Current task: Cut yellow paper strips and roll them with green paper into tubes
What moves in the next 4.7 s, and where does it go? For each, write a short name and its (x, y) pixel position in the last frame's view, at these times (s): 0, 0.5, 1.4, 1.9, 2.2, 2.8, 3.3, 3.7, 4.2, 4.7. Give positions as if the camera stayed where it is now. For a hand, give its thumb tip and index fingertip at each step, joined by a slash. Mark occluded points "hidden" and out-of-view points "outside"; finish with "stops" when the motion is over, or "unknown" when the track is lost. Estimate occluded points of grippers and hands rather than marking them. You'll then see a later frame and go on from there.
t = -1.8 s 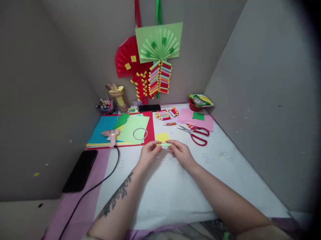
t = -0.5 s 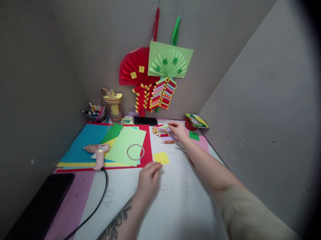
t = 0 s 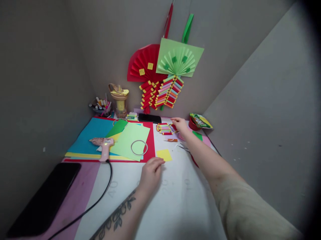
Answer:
small light green paper square: hidden hidden hidden hidden hidden (141, 132) (145, 128) (166, 134) (170, 174) (168, 174)
light green paper piece: hidden hidden hidden hidden hidden hidden (144, 137) (147, 149) stops
left hand: (160, 164)/(166, 163) (139, 157)/(138, 156) (141, 162)/(142, 159) (138, 159)/(140, 160) (134, 157)/(137, 156) (132, 158)/(137, 157) (133, 159)/(138, 159) (145, 159)/(146, 159) (163, 175)/(166, 171) (163, 178)/(165, 174)
right hand: (172, 121)/(171, 120) (178, 162)/(177, 169) (171, 169)/(166, 162) (172, 168)/(169, 160) (143, 143)/(139, 139) (132, 138)/(133, 128) (149, 125)/(148, 126) (172, 132)/(171, 133) (172, 168)/(171, 165) (172, 178)/(169, 171)

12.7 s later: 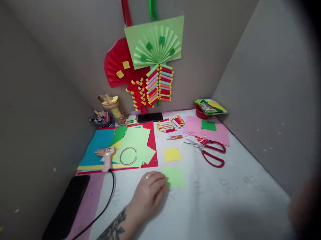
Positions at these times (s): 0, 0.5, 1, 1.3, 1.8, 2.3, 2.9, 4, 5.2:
small light green paper square: (174, 177) (172, 173) (174, 176) (179, 179) (177, 174) (174, 174) (174, 171) (177, 172) (177, 170)
thin roll of double-sided tape: (128, 156) (128, 156) (128, 156) (128, 156) (128, 156) (128, 156) (126, 157) (163, 169) (145, 157)
left hand: (163, 188)/(169, 183) (174, 204)/(172, 180) (170, 194)/(173, 181) (181, 202)/(179, 175) (172, 176)/(173, 169) (162, 182)/(163, 183) (126, 159)/(124, 159) (165, 182)/(168, 181) (167, 179)/(169, 175)

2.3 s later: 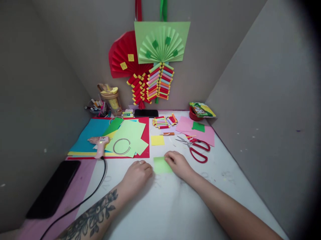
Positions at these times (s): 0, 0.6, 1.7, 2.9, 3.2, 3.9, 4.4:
thin roll of double-sided tape: (122, 146) (119, 146) (153, 160) (137, 148) stops
left hand: (150, 171)/(152, 173) (119, 147)/(117, 148) (153, 170)/(157, 170) (155, 169)/(158, 166) (155, 170)/(158, 166) (157, 168)/(157, 165) (155, 169)/(158, 163)
right hand: (167, 158)/(164, 159) (169, 165)/(162, 163) (171, 167)/(168, 167) (164, 152)/(169, 155) (164, 153)/(169, 155) (165, 152)/(169, 155) (167, 153)/(168, 155)

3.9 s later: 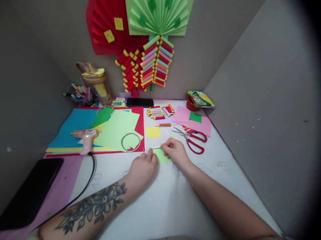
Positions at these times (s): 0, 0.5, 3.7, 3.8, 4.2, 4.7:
thin roll of double-sided tape: (130, 142) (130, 142) (145, 145) (147, 145) (157, 152) (155, 152)
left hand: (152, 163)/(152, 158) (151, 163)/(154, 156) (143, 154)/(142, 157) (148, 156)/(147, 159) (153, 161)/(152, 163) (154, 161)/(156, 161)

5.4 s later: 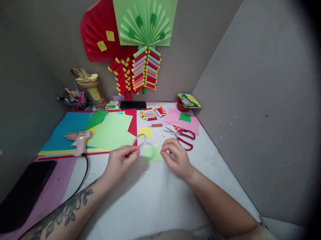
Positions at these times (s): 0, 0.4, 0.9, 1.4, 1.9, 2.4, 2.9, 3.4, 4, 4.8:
thin roll of double-sided tape: (138, 142) (121, 136) stops
left hand: (135, 150)/(136, 149) (143, 160)/(145, 154) (146, 161)/(149, 158) (144, 160)/(147, 160) (144, 160)/(147, 160) (143, 162)/(147, 160) (143, 161)/(146, 159) (143, 161)/(147, 159) (142, 161)/(146, 158) (145, 164)/(150, 163)
right hand: (167, 150)/(165, 152) (163, 149)/(165, 143) (161, 149)/(163, 151) (156, 157)/(159, 156) (156, 157)/(158, 157) (156, 158)/(158, 156) (159, 156)/(160, 157) (159, 156)/(159, 157) (160, 155)/(163, 151) (162, 160)/(157, 160)

